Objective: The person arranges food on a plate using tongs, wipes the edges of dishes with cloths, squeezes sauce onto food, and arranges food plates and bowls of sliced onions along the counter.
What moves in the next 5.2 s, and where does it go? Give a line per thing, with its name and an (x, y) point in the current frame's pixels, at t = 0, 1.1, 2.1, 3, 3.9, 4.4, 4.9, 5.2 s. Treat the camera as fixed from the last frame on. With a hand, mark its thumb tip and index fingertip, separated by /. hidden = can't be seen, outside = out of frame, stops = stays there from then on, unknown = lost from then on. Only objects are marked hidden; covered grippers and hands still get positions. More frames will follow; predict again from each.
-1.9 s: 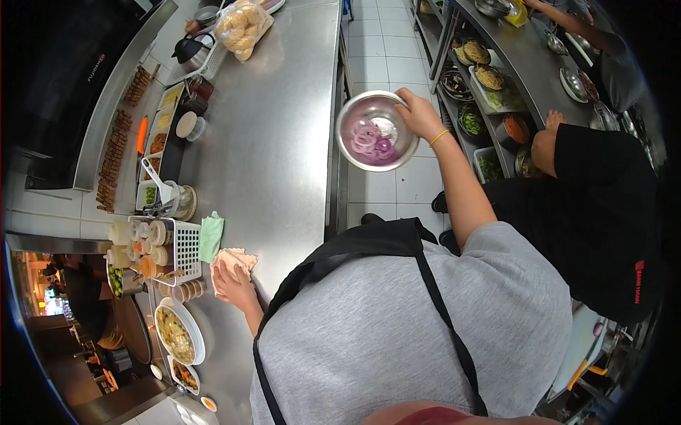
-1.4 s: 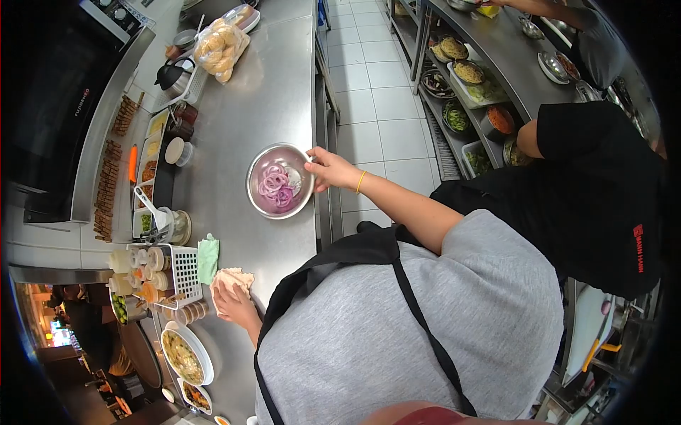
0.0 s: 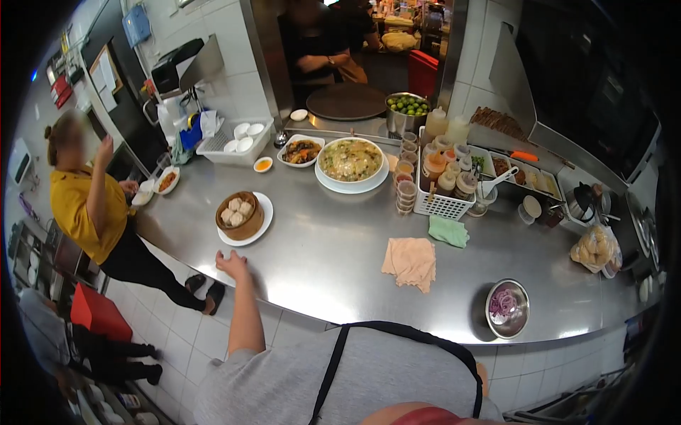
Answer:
white plate with bamboo dumpling steamer: (243, 217) (315, 239) (353, 246) stops
dark sauce squeeze bottle: (465, 185) (465, 185) (451, 150) (370, 212) (465, 185) stops
left hand: (232, 252)/(219, 251) (291, 261)/(283, 249) (328, 267)/(318, 253) (329, 267)/(319, 254) (327, 266)/(318, 254) (320, 259)/(317, 255) stops
right hand: (445, 365)/(442, 368) (470, 194)/(476, 189) (434, 149)/(449, 133) (380, 227)/(374, 205) (471, 170)/(473, 164) (550, 145)/(554, 144) (557, 147)/(560, 147) (568, 172)/(568, 171)

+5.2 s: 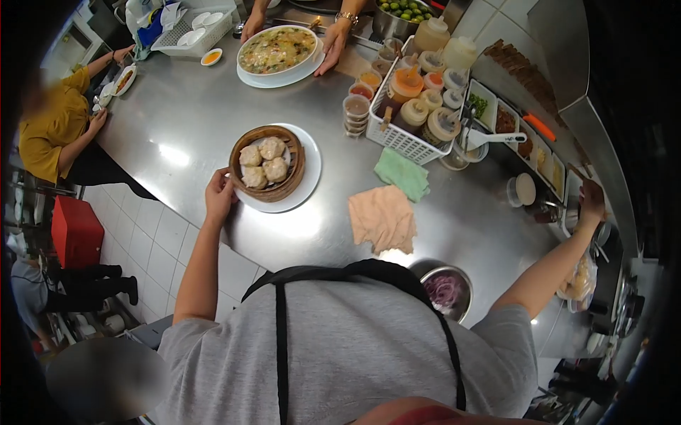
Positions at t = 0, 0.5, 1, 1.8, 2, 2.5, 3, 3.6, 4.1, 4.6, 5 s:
steel bowl of sliced red onions: (444, 293) (444, 293) (444, 293) (444, 293) (444, 293) (444, 293) (447, 303) (453, 301) (462, 297) (469, 295) (471, 306)
white plate with bamboo dumpling steamer: (272, 166) (272, 166) (270, 164) (229, 80) (239, 69) (252, 69) stops
wooden clothespin: (576, 172) (334, 167) (318, 175) (262, 62) (273, 52) (269, 67) hidden hidden hidden hidden hidden
left hand: (233, 176)/(234, 170) (235, 179)/(235, 171) (233, 176)/(234, 168) (211, 102)/(211, 99) (223, 96)/(223, 92) (309, 204)/(316, 193) (339, 205)/(349, 197) (350, 203)/(356, 194) (351, 203)/(358, 196) unknown
right hand: (587, 183)/(586, 181) (355, 163)/(359, 166) (372, 187)/(380, 180) (333, 245)/(337, 244) (337, 254)/(341, 252) (452, 332)/(460, 343) (427, 331)/(434, 328) (433, 327)/(440, 324) (443, 328)/(444, 329) (457, 331)/(468, 324) (455, 337)/(464, 334)

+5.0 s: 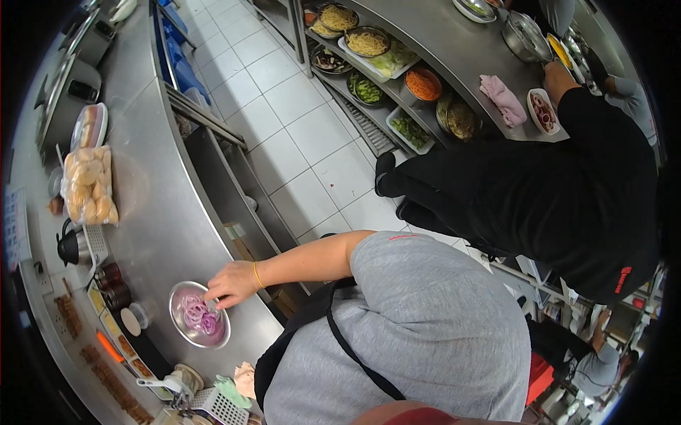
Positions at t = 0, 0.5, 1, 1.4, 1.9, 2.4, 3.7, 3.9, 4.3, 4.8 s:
steel bowl of sliced red onions: (199, 314) (195, 304) (189, 270) (371, 52) (433, 46) (471, 32) (174, 318) stops
right hand: (222, 309)/(211, 299) (219, 300)/(210, 290) (209, 254)/(203, 246) (390, 83)/(396, 76) (436, 84)/(442, 80) (470, 52)/(468, 52) (270, 328)/(248, 328) (281, 325)/(264, 328) (281, 322)/(263, 328) (251, 326)/(214, 315)

